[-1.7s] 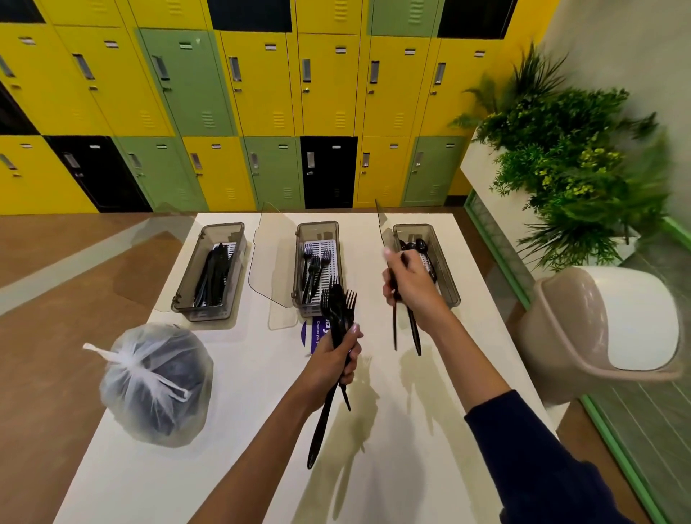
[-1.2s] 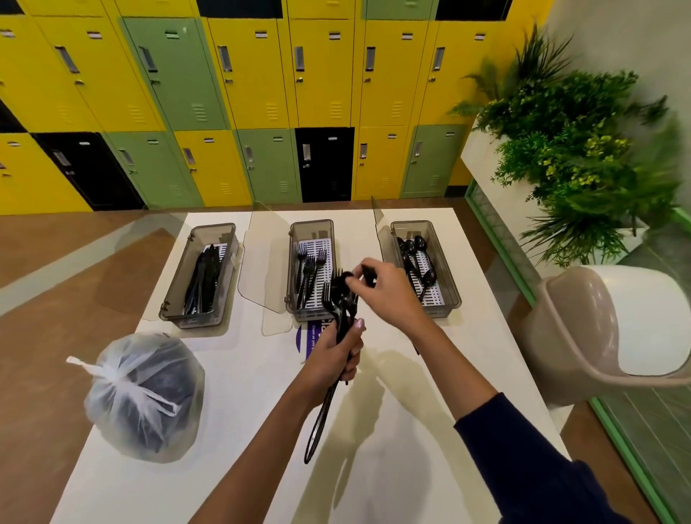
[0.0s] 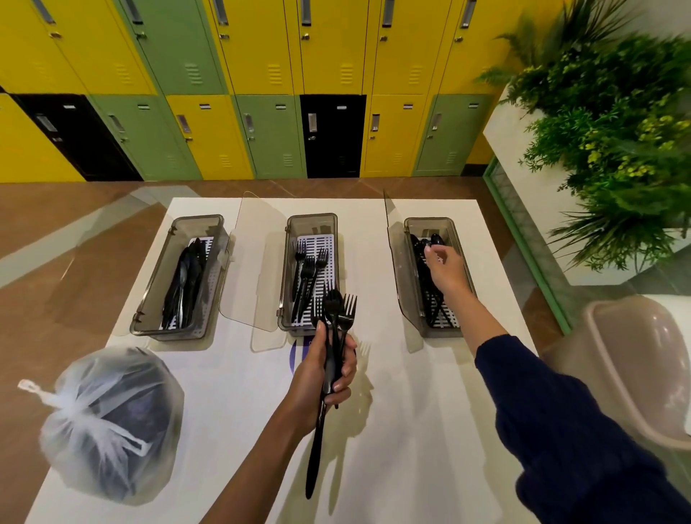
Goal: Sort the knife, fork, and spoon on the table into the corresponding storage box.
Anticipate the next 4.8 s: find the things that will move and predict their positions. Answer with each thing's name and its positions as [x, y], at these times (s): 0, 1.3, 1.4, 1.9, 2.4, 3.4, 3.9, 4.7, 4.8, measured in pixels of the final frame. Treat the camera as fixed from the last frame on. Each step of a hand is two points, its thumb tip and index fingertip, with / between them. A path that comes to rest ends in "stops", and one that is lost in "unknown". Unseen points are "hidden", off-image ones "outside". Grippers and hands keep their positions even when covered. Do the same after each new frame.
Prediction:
bunch of black plastic forks: [335, 330] [114, 359] [110, 364] [117, 346] [194, 329] [332, 326] [320, 308] [309, 312] [309, 289]
black plastic knife: [320, 421] [197, 340] [176, 322] [168, 284] [155, 287] hidden hidden hidden hidden
black plastic spoon: [334, 313] hidden hidden [124, 345] [204, 328] [434, 265] hidden hidden hidden
left hand: [325, 323]/[356, 349] [124, 355]/[147, 364] [122, 360]/[144, 367] [118, 347]/[141, 350] [189, 331]/[218, 337] [337, 329]/[356, 335] [324, 308]/[344, 318] [317, 327]/[335, 347] [317, 329]/[333, 340]
right hand: [425, 247]/[429, 248] [209, 357]/[210, 359] [185, 329]/[189, 328] [167, 283]/[176, 278] [205, 305]/[203, 298] [434, 255]/[442, 245] [329, 272]/[323, 282] [296, 293]/[296, 292] [299, 275]/[299, 271]

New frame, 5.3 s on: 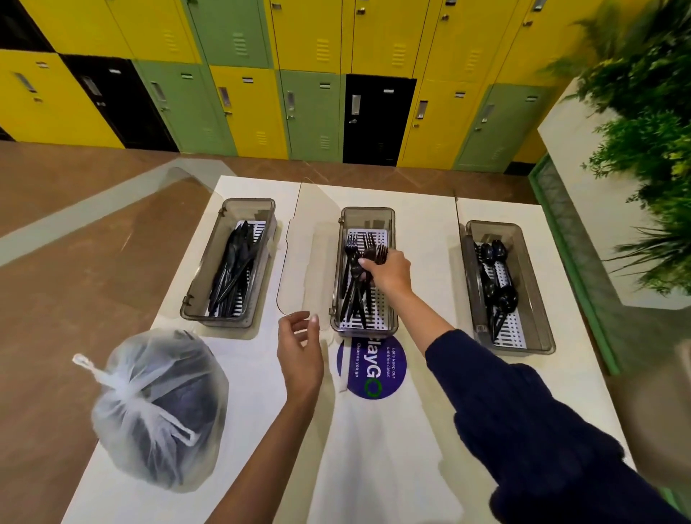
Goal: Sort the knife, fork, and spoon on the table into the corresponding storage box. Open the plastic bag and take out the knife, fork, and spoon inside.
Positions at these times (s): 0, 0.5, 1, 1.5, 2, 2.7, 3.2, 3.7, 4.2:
translucent plastic bag: [159, 408] [159, 408] [159, 408] [165, 398] [173, 402] [369, 439] [401, 480] [396, 478] [397, 464]
left hand: [312, 315]/[307, 314] [304, 326]/[301, 326] [191, 366]/[187, 360] [153, 417]/[111, 412] [123, 420]/[123, 402] [361, 437]/[365, 417] [389, 480]/[402, 474] [401, 491]/[398, 465] [363, 461]/[362, 456]
right hand: [362, 258]/[370, 258] [375, 270]/[383, 251] [255, 331]/[256, 335] [158, 387]/[123, 360] [159, 365]/[159, 365] [419, 411]/[417, 410] [451, 496]/[449, 495] [422, 487]/[425, 466] [460, 464]/[451, 457]

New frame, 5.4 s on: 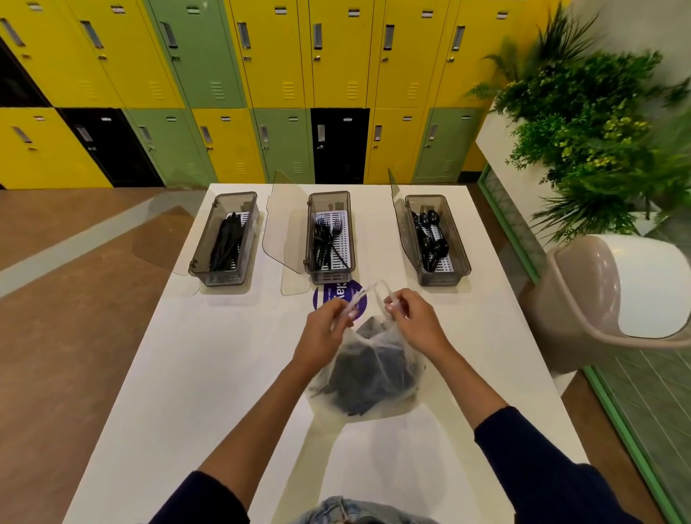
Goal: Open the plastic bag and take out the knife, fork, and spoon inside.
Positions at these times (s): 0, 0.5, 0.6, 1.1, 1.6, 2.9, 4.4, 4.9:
translucent plastic bag: [367, 370] [360, 365] [359, 366] [360, 362] [351, 362] [351, 371] [343, 366] [344, 357]
left hand: [354, 311]/[353, 313] [362, 306]/[359, 308] [364, 330]/[357, 319] [351, 382]/[348, 332] [339, 391]/[320, 350] [371, 376]/[352, 344] [359, 357]/[352, 337] [346, 350]/[348, 335]
right hand: [389, 304]/[387, 302] [383, 324]/[373, 321] [387, 331]/[376, 332] [391, 356]/[392, 306] [408, 359]/[397, 319] [396, 365]/[396, 324] [395, 354]/[386, 323] [394, 343]/[389, 316]

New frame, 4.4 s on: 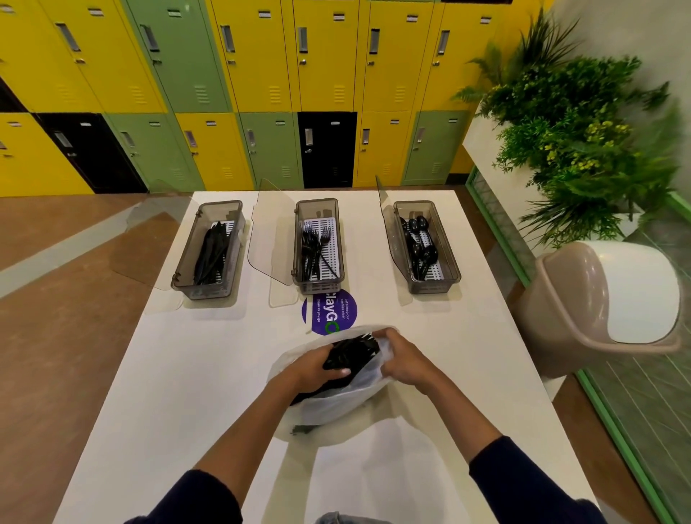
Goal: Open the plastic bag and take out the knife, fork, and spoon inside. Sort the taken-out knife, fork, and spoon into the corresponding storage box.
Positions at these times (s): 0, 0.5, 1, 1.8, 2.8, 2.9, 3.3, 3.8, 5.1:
handful of mixed black plastic cutlery: [348, 359] [348, 354] [351, 357] [355, 345] [333, 288] [337, 286] [309, 253] [277, 233] [269, 261]
few black plastic forks: hidden hidden hidden hidden hidden hidden [328, 331] [341, 318] [339, 190]
left hand: [350, 371]/[342, 349] [336, 364]/[338, 347] [342, 375]/[341, 367] [353, 363]/[357, 364] [351, 276]/[353, 289] [358, 278]/[358, 287] [322, 247]/[327, 259] [286, 226]/[293, 232] [286, 252]/[295, 261]
right hand: [386, 367]/[376, 335] [385, 356]/[379, 327] [388, 357]/[383, 326] [392, 361]/[379, 328] [367, 271]/[360, 280] [367, 251]/[359, 268] [343, 309]/[334, 317] [340, 338]/[340, 333] [343, 173]/[339, 174]

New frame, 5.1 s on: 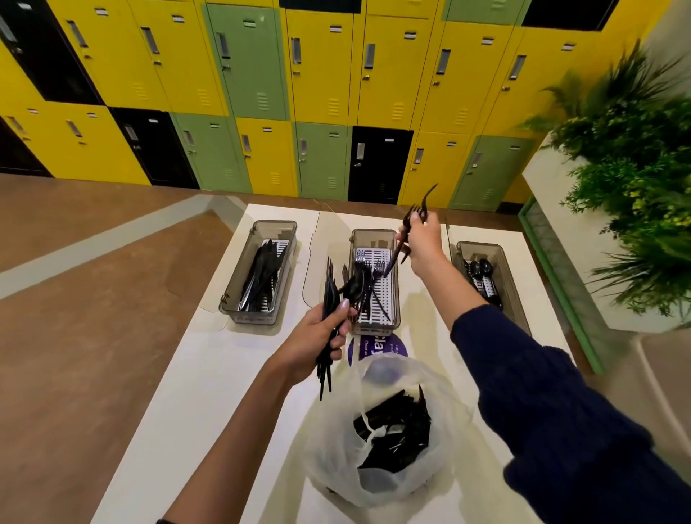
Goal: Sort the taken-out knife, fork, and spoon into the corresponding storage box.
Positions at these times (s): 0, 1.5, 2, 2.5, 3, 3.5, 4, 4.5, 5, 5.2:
handful of mixed black plastic cutlery: [335, 316] [343, 316] [339, 319] [342, 317] [338, 313] [338, 314] [330, 314] [336, 314] [369, 333] [392, 335]
few black plastic forks: [408, 232] [362, 270] [370, 263] [384, 243] [377, 280] [375, 271] [382, 267] [367, 279] stops
pair of black plastic spoons: hidden hidden hidden hidden [344, 290] [345, 295] [338, 298] [345, 297] [397, 285] [453, 271]
left hand: [350, 303]/[358, 312] [355, 306]/[362, 308] [352, 310]/[359, 308] [352, 302]/[366, 302] [348, 302]/[350, 306] [351, 305]/[351, 309] [341, 303]/[342, 305] [348, 301]/[351, 299] [384, 307]/[393, 311] [407, 307]/[419, 321]
right hand: [416, 215]/[411, 215] [349, 285]/[351, 289] [343, 256]/[351, 256] [373, 219]/[373, 222] [367, 249]/[365, 251] [352, 254]/[359, 257] [379, 241]/[378, 240] [349, 256]/[344, 276] [404, 263]/[396, 267] [459, 245]/[450, 248]

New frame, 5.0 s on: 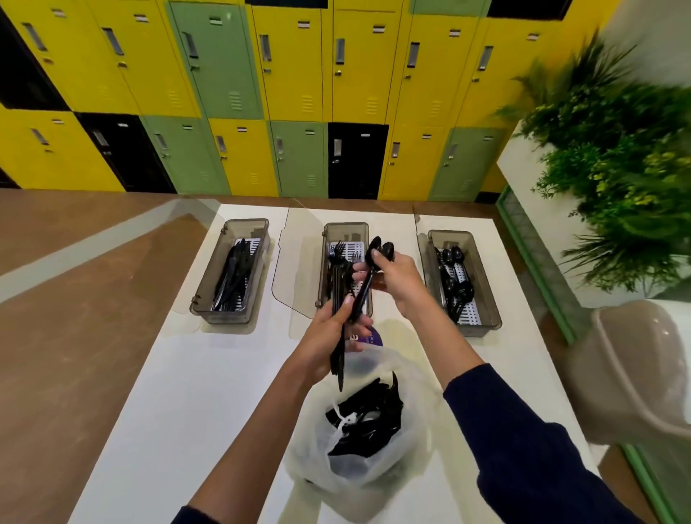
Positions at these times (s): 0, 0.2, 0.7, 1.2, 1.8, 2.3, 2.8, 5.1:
handful of mixed black plastic cutlery: [340, 324] [363, 325] [394, 325] [394, 320] [298, 326] [224, 282] [232, 271] [239, 278]
pair of black plastic spoons: [370, 276] [426, 258] [469, 289] [460, 282] stops
left hand: [354, 297]/[364, 300] [376, 296]/[390, 309] [404, 314]/[406, 312] [407, 305]/[406, 307] [298, 302]/[316, 309] [211, 278]/[229, 278] [221, 264]/[228, 258] [387, 467]/[371, 400]
right hand: [374, 253]/[366, 257] [427, 232]/[419, 236] [470, 290]/[478, 283] [411, 265]/[410, 271] [299, 285]/[301, 290] [229, 249]/[237, 258] [248, 241]/[249, 249] [400, 430]/[402, 405]

